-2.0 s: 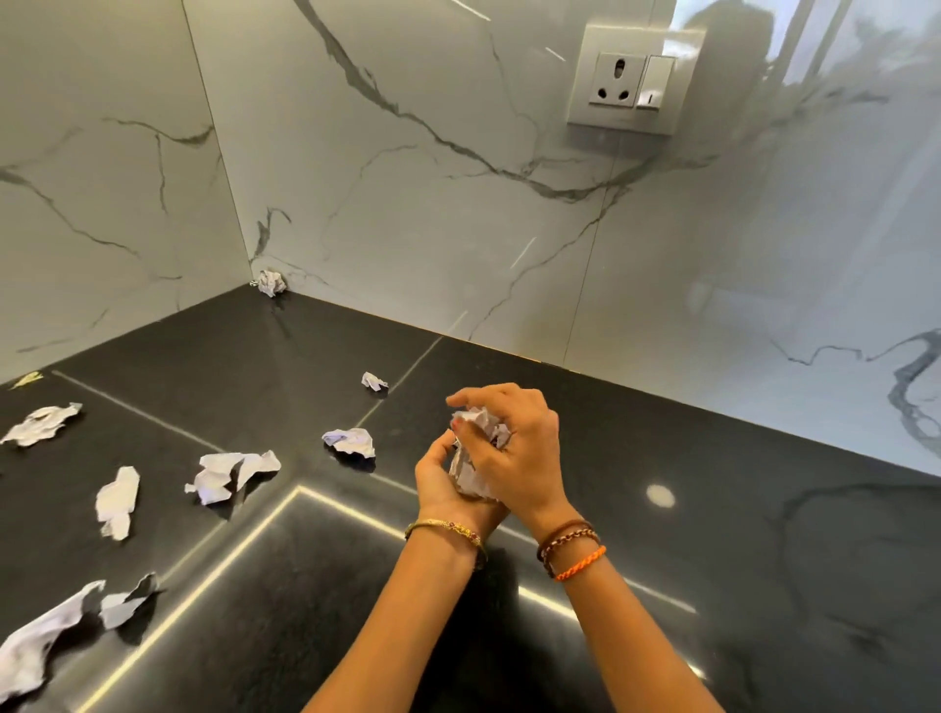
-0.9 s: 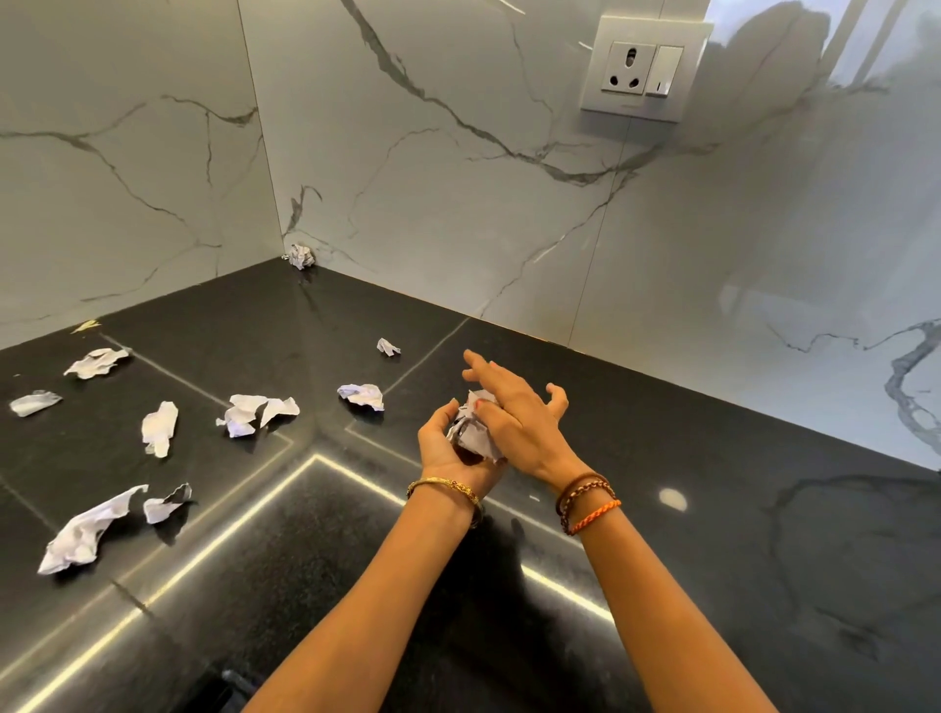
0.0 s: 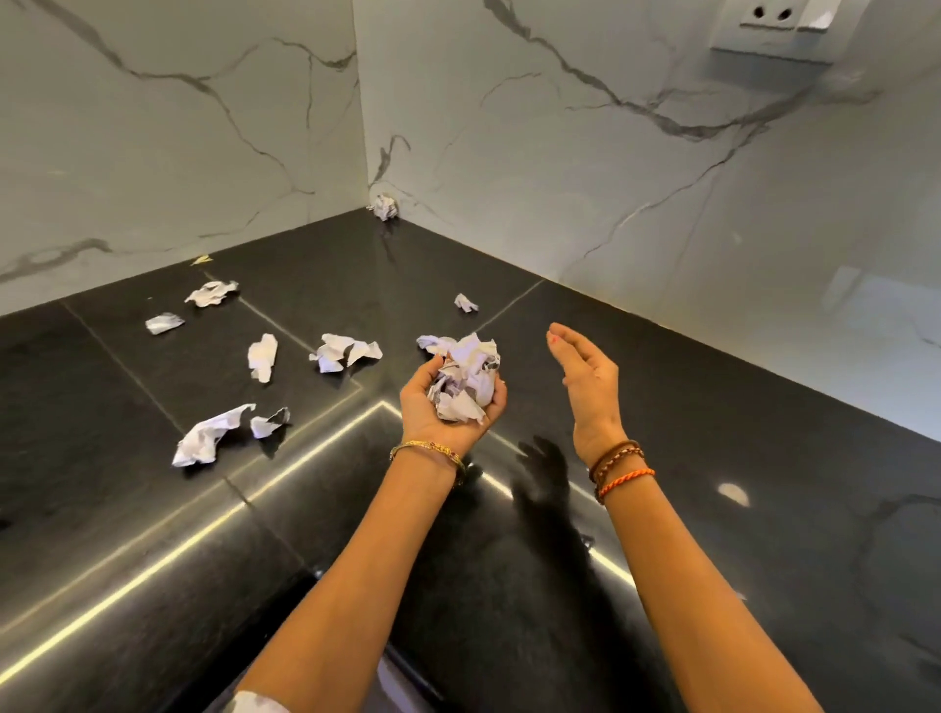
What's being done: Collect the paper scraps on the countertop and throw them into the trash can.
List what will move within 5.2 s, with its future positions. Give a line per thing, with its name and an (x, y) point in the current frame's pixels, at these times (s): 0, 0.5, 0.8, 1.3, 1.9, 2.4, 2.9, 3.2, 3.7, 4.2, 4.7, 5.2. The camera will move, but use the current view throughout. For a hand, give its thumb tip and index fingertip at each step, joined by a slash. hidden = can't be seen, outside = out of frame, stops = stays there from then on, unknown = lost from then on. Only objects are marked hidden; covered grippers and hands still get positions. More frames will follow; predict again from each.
bunch of crumpled paper scraps: (465, 379) (362, 349) (319, 321) (248, 299) (162, 302) (219, 336) (320, 336) (343, 360) (313, 440) outside hidden outside
purple-tinted paper scrap: (434, 344) (434, 344) (434, 344) (337, 340) hidden hidden hidden hidden hidden hidden hidden hidden
tiny crumpled paper scrap: (466, 303) (466, 303) (466, 303) (352, 327) hidden hidden hidden hidden hidden hidden hidden hidden
ragged white paper scrap: (344, 351) (344, 351) (344, 351) (310, 337) hidden hidden hidden hidden hidden hidden hidden hidden
oblong white paper scrap: (262, 357) (262, 357) (262, 357) (257, 360) (252, 363) (320, 312) (367, 295) (392, 321) (364, 381) outside hidden outside
left hand: (452, 350)/(476, 343) (345, 325)/(376, 317) (306, 296)/(334, 292) (229, 283)/(262, 267) (134, 283)/(175, 269) (190, 313)/(215, 301) (298, 300)/(325, 289) (325, 322)/(347, 319) (282, 396)/(310, 392) outside unknown
right hand: (548, 338)/(547, 324) (421, 385)/(447, 347) (411, 338)/(434, 295) (310, 352)/(325, 313) (240, 375)/(261, 368) (304, 297)/(289, 293) (350, 292)/(324, 289) (371, 318)/(344, 313) (319, 392)/(293, 390) outside unknown

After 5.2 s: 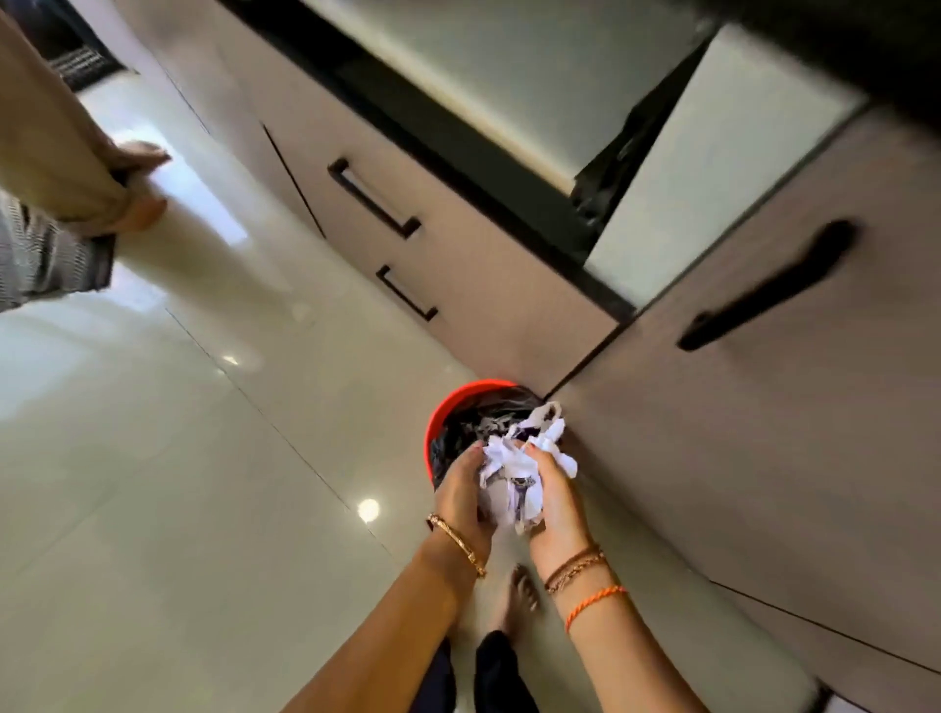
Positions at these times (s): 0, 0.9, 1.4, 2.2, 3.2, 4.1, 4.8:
bunch of crumpled paper scraps: (515, 473) (506, 452) (506, 452) hidden hidden hidden hidden
left hand: (496, 447)/(513, 451) (473, 472)/(485, 481) (817, 614)/(874, 681) unknown
right hand: (522, 448)/(507, 452) (577, 449)/(571, 444) outside unknown

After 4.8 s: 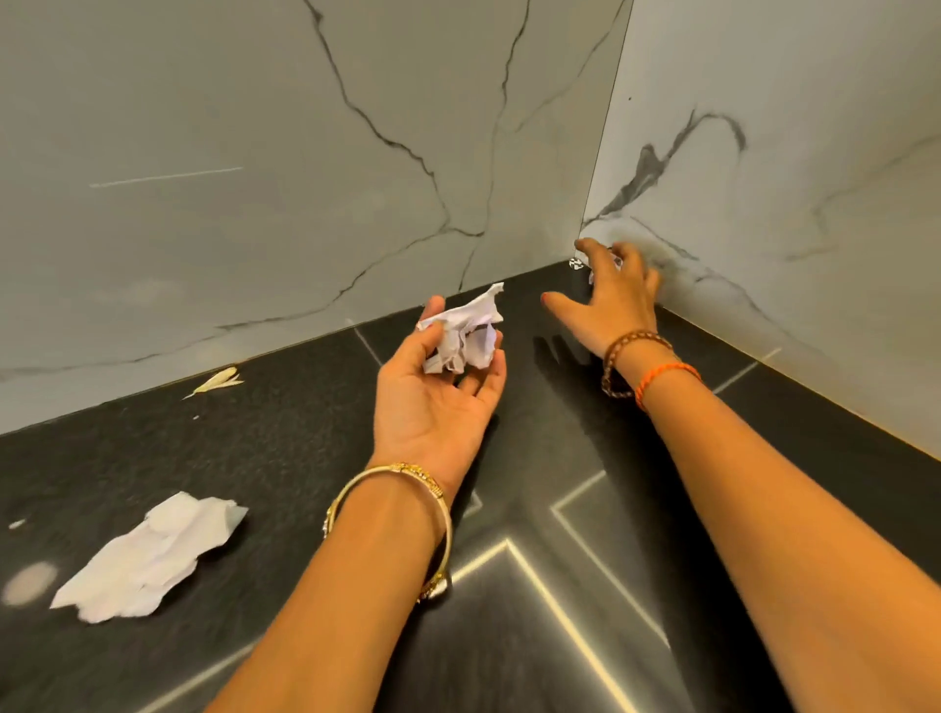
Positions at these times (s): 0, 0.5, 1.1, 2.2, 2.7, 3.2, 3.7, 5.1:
long crumpled paper scrap: (463, 332) (465, 323) (397, 359) outside outside outside outside outside
crumpled paper ball: (606, 265) (554, 271) (602, 407) outside outside (42, 711) outside outside
wrinkled white paper scrap: (147, 556) (147, 556) (147, 556) (147, 556) (147, 556) (147, 556) (147, 556) outside
small yellow scrap: (218, 382) (218, 382) (218, 382) (218, 382) (218, 382) (218, 382) (186, 383) hidden
left hand: (448, 324)/(450, 295) (459, 309)/(471, 287) (390, 351)/(392, 319) outside/(110, 519) (24, 551)/(86, 522) outside/(78, 498) outside outside
right hand: (545, 290)/(576, 239) (542, 261)/(565, 259) (573, 358)/(554, 369) outside/(175, 492) (392, 497)/(398, 456) (462, 334)/(511, 318) (120, 435)/(185, 390) outside

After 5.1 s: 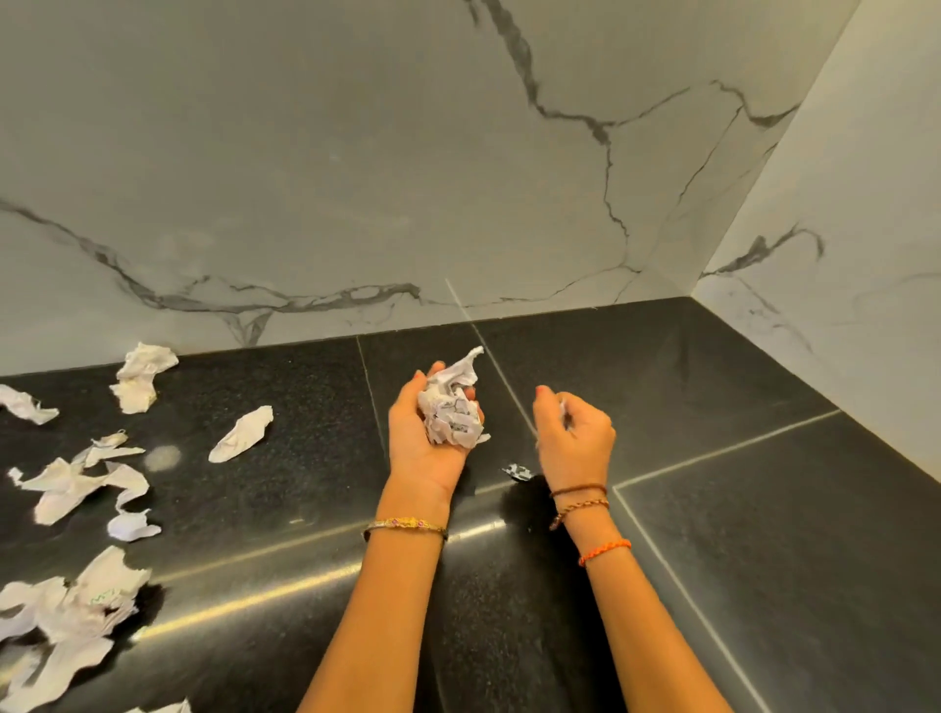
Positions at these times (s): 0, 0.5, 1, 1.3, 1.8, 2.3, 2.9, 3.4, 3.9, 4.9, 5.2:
long crumpled paper scrap: (453, 401) (448, 482) (433, 490) (459, 476) (362, 465) outside outside outside outside outside outside
flat oval paper scrap: (241, 434) (241, 434) (241, 434) (241, 434) (241, 434) (241, 434) (241, 434) (241, 434) (241, 434) (241, 438) (225, 447)
curved white paper scrap: (162, 707) (162, 707) (162, 707) (162, 707) (162, 707) (162, 707) (96, 576) hidden hidden hidden hidden
large torn paper scrap: (71, 620) (71, 620) (71, 620) (71, 620) (71, 620) (71, 620) (115, 538) outside hidden hidden hidden
left hand: (428, 371)/(452, 364) (444, 420)/(487, 410) (411, 420)/(481, 405) (417, 420)/(454, 418) (323, 421)/(357, 404) outside outside outside outside outside outside
right hand: (537, 386)/(555, 435) (426, 425)/(436, 435) (411, 468)/(433, 364) (584, 357)/(515, 296) (393, 480)/(403, 486) outside/(29, 608) (59, 617)/(76, 602) outside outside (153, 467)/(201, 428) (106, 461)/(175, 415)

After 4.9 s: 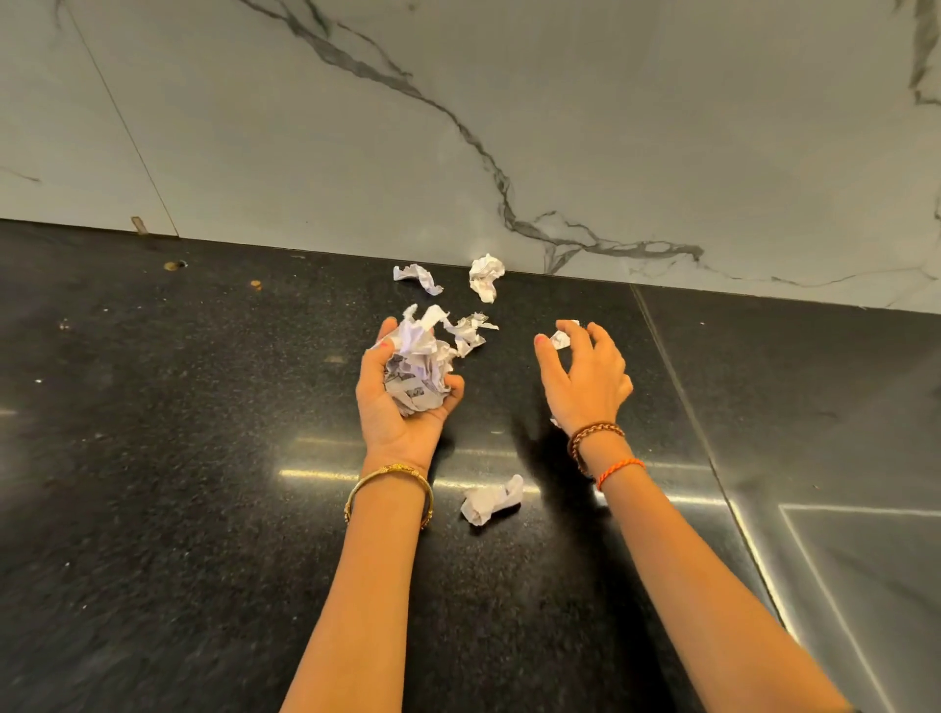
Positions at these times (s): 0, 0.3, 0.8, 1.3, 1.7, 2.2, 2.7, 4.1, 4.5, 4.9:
long crumpled paper scrap: (416, 365) (397, 360) (391, 366) (398, 376) (405, 487) outside outside outside stops
flat oval paper scrap: (562, 340) (533, 346) (522, 429) (544, 487) hidden hidden hidden hidden hidden hidden
small shiny foil scrap: (558, 423) (558, 423) (558, 423) (558, 423) (541, 514) (508, 700) outside hidden hidden hidden
folded white paper scrap: (491, 500) (491, 500) (491, 500) (551, 507) (537, 610) outside outside hidden hidden hidden
left hand: (400, 338)/(404, 318) (376, 335)/(377, 316) (366, 344)/(370, 325) (374, 350)/(382, 329) (370, 459)/(379, 440) outside outside outside outside outside
right hand: (540, 338)/(557, 322) (494, 329)/(519, 311) (468, 434)/(479, 417) (524, 484)/(541, 505) (520, 444)/(534, 428) (554, 688)/(552, 655) outside outside outside outside

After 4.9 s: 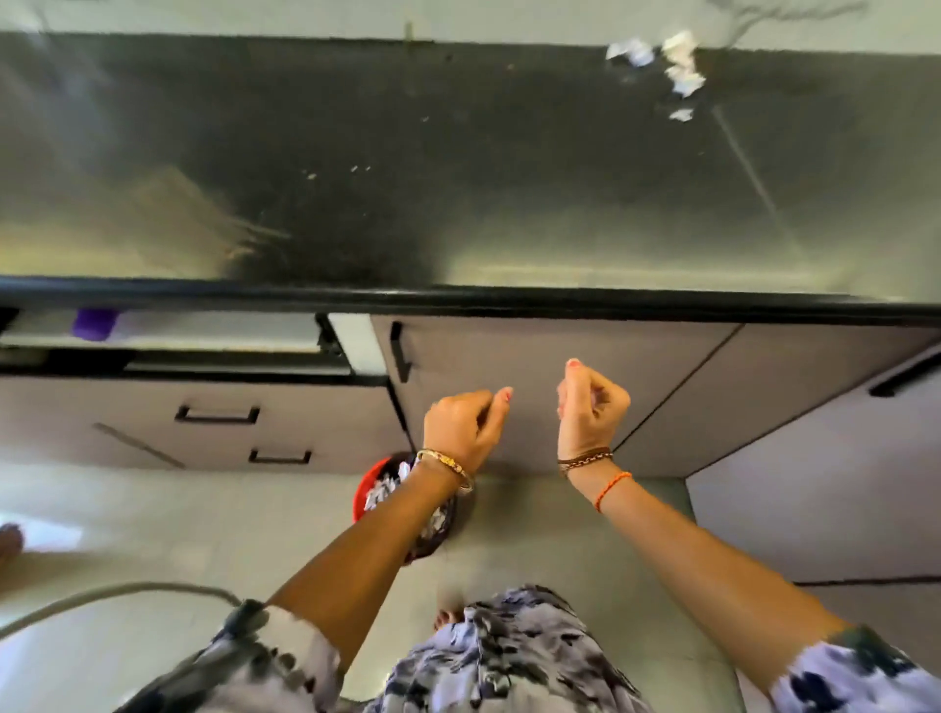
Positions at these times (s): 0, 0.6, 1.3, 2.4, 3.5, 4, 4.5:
small white paper scrap: (681, 115) (681, 115) (681, 115) hidden (698, 62) (675, 108) (675, 108)
jagged crumpled paper scrap: (685, 81) (685, 81) (685, 81) hidden (673, 71) (655, 51) (651, 72)
cream crumpled paper scrap: (679, 48) (679, 48) (679, 48) (678, 43) (649, 61) (654, 88) (659, 115)
twisted paper strip: (631, 51) (631, 51) (631, 51) (631, 51) (690, 6) (641, 20) (636, 38)
left hand: (508, 385)/(489, 427) (750, 103)/(738, 112) (733, 67)/(713, 87) (605, 43)/(621, 44) (636, 37)/(656, 33) (633, 38)/(669, 16) (643, 38)/(660, 28)
right hand: (570, 357)/(558, 406) (883, 115)/(881, 124) (803, 131)/(819, 121) (639, 69)/(655, 28) (665, 26)/(674, 30) outside/(644, 22) (684, 0)/outside

